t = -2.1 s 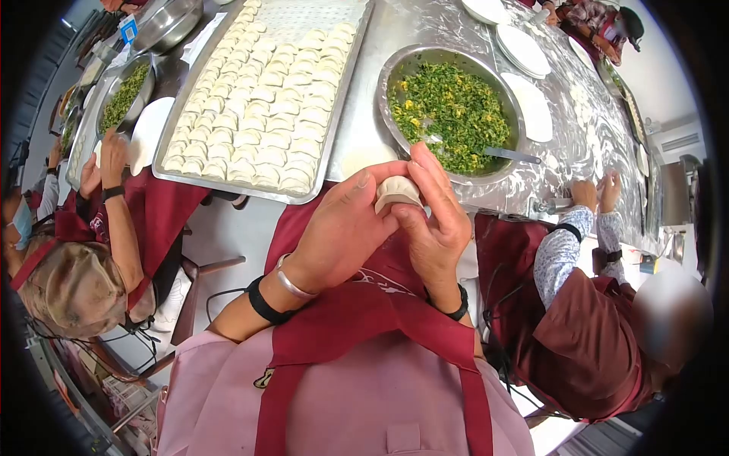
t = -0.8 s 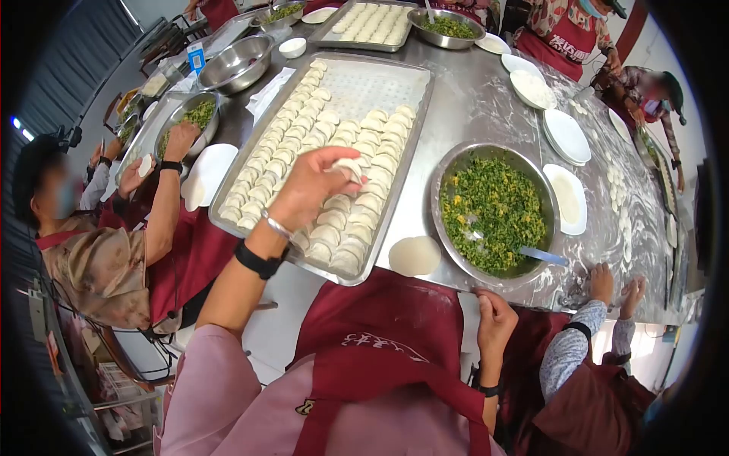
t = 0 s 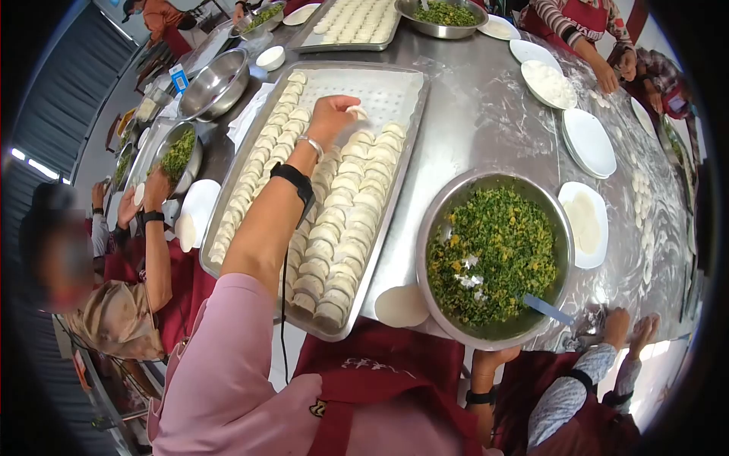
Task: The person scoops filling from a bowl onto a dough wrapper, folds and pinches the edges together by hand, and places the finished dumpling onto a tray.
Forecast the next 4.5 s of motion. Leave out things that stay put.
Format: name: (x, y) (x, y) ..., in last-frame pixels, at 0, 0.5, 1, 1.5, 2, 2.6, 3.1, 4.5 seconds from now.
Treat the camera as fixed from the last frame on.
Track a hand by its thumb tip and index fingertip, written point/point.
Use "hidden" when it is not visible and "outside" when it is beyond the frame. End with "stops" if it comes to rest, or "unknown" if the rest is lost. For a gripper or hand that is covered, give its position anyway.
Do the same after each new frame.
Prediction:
crescent dumpling: (358, 112) (373, 124) (375, 127) (362, 191) hidden hidden hidden hidden
round dough wrapper: (399, 307) (399, 307) (399, 307) (399, 307) (399, 307) (387, 350) (388, 361) (320, 359)
round dough wrapper: hidden hidden hidden (414, 302) (405, 322) (392, 345) (394, 354) (370, 309)
left hand: (356, 115)/(360, 103) (370, 127)/(380, 121) (368, 126)/(377, 119) (316, 212)/(333, 193) (369, 343)/(381, 341) (379, 355)/(390, 355) (377, 370)/(374, 366) (308, 376)/(312, 368)
right hand: (489, 324)/(501, 321) (488, 328)/(500, 325) (486, 330)/(499, 326) (475, 335)/(479, 331) (395, 336)/(399, 306) (378, 368)/(386, 340) (390, 364)/(387, 344) (367, 331)/(360, 311)

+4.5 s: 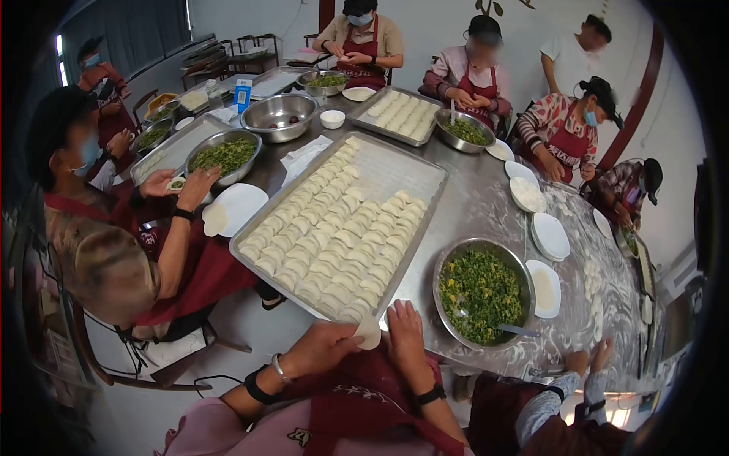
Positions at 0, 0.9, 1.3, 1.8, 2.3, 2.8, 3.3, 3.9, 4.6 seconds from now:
round dough wrapper: (367, 333) (397, 349) (397, 351) (404, 356) (408, 355) (410, 347) (415, 309) (421, 291) (424, 282)
round dough wrapper: (387, 320) (405, 318) stops
flat metal filling spatula: (517, 329) (517, 329) (517, 329) (517, 329) (512, 325) (482, 313) (472, 302) (470, 300) (485, 296)
left hand: (360, 342)/(361, 338) (394, 344)/(408, 340) (399, 347)/(408, 342) (410, 355)/(420, 349) (415, 353)/(424, 348) (416, 343)/(424, 337) (418, 300)/(428, 298) (424, 281)/(434, 279) (427, 269)/(437, 270)
right hand: (391, 329)/(393, 308) (471, 361)/(465, 358) (492, 361)/(491, 356) (518, 343)/(533, 339) (515, 324)/(518, 321) (495, 310)/(492, 310) (489, 305)/(484, 303) (489, 305)/(484, 303) (501, 303)/(496, 302)

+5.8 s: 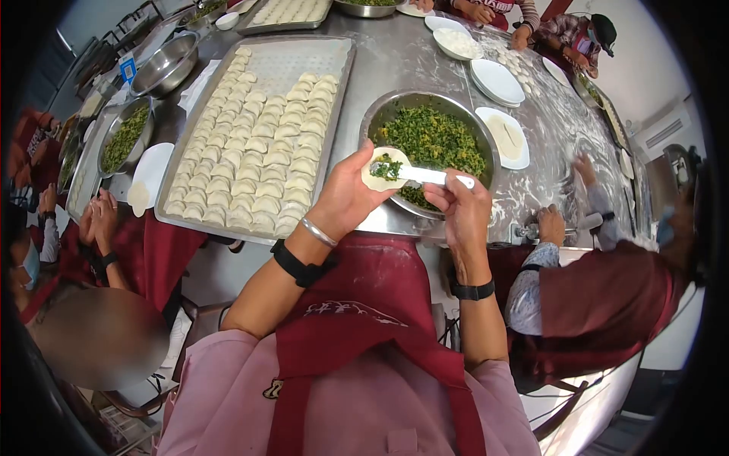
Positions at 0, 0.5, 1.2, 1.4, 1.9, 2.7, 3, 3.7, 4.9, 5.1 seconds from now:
round dough wrapper: (385, 169) (349, 158) (354, 156) (375, 156) (379, 162) (393, 183) (393, 183) (391, 188) (398, 200) (397, 199)
flat metal filling spatula: (431, 176) (437, 169) (432, 157) (433, 154) (439, 171) (437, 183) (439, 188) (488, 186) stops
left hand: (365, 140)/(393, 145) (325, 134)/(351, 135) (333, 132)/(356, 132) (354, 130)/(377, 131) (360, 134)/(387, 136) (376, 153)/(406, 164) (375, 154)/(405, 164) (372, 159)/(400, 168) (417, 207)/(429, 195) (416, 203)/(430, 191)
right hand: (453, 174)/(446, 171) (454, 161)/(451, 162) (455, 160)/(447, 159) (457, 158)/(449, 153) (462, 184)/(457, 176) (465, 181)/(457, 178) (462, 185)/(455, 181) (499, 182)/(504, 181) (421, 200)/(423, 184) (419, 198)/(421, 181)

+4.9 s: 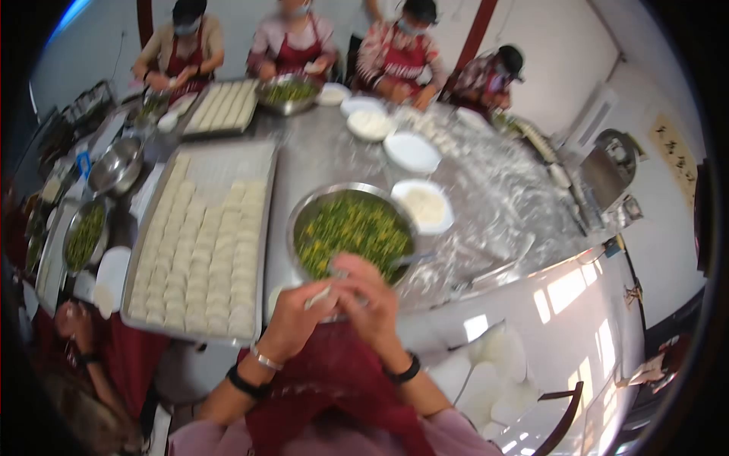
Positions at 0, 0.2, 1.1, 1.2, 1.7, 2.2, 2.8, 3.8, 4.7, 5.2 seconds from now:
round dough wrapper: (318, 296) (316, 296) (313, 277) (311, 279) (312, 285) (312, 292) (311, 301) (306, 302) (310, 308) (312, 315)
left hand: (333, 299)/(343, 287) (332, 296)/(343, 283) (301, 282)/(306, 265) (300, 284)/(306, 266) (304, 289)/(308, 269) (307, 296)/(312, 277) (305, 305)/(312, 285) (313, 310)/(312, 280) (312, 313)/(315, 280) (313, 321)/(316, 289)
right hand: (337, 292)/(335, 280) (334, 291)/(332, 278) (328, 286)/(330, 266) (323, 287)/(325, 268) (320, 288)/(322, 278) (314, 295)/(318, 278) (313, 302)/(315, 289) (314, 302)/(315, 291) (308, 311)/(306, 300) (307, 315)/(305, 301)

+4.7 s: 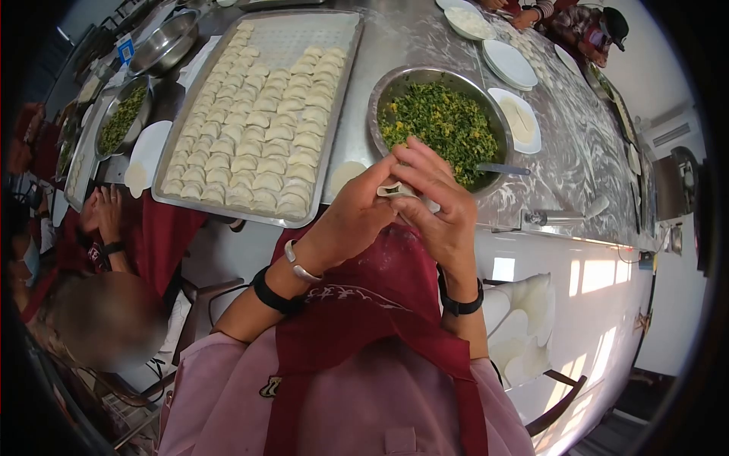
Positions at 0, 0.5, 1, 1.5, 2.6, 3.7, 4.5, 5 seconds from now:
round dough wrapper: (398, 192) (397, 201) (401, 230) (391, 197) (401, 197) (397, 211) (385, 225) (390, 208)
left hand: (399, 199)/(408, 157) (397, 209)/(406, 169) (402, 216)/(406, 181) (400, 210)/(403, 185) (386, 197)/(404, 168) (382, 197)/(409, 180) (373, 188)/(406, 192) (391, 222)/(404, 187)
right hand: (395, 195)/(397, 180) (391, 200)/(394, 180) (386, 217)/(388, 202) (384, 205)/(384, 177) (397, 191)/(404, 153) (403, 201)/(405, 185) (390, 217)/(390, 204) (393, 202)/(396, 193)

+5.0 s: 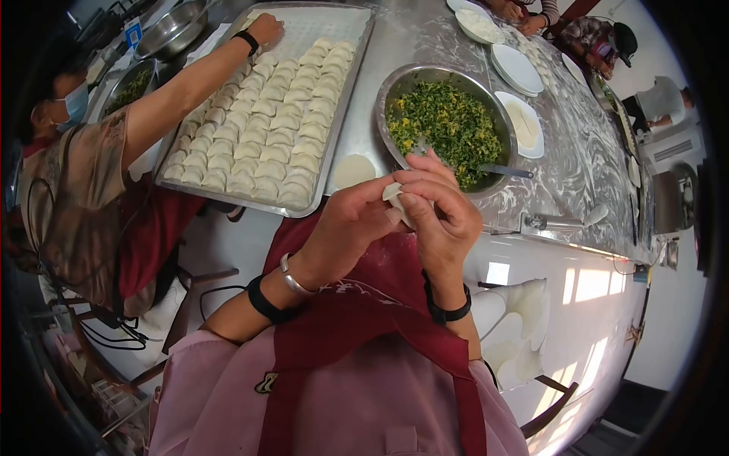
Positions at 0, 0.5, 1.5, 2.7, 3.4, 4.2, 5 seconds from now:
round dough wrapper: (396, 199) (396, 210) (398, 209) (392, 204) (382, 208) (348, 150) (291, 44)
left hand: (397, 214)/(411, 180) (397, 216)/(411, 204) (389, 220)/(405, 205) (392, 188)/(410, 187) (395, 188)/(414, 186) (350, 150)/(367, 137) (291, 48)/(305, 30)
right hand: (400, 194)/(403, 185) (396, 199)/(400, 190) (384, 206)/(382, 186) (391, 190)/(385, 169) (389, 197)/(394, 163) (466, 216)/(458, 210) (482, 200)/(481, 204)

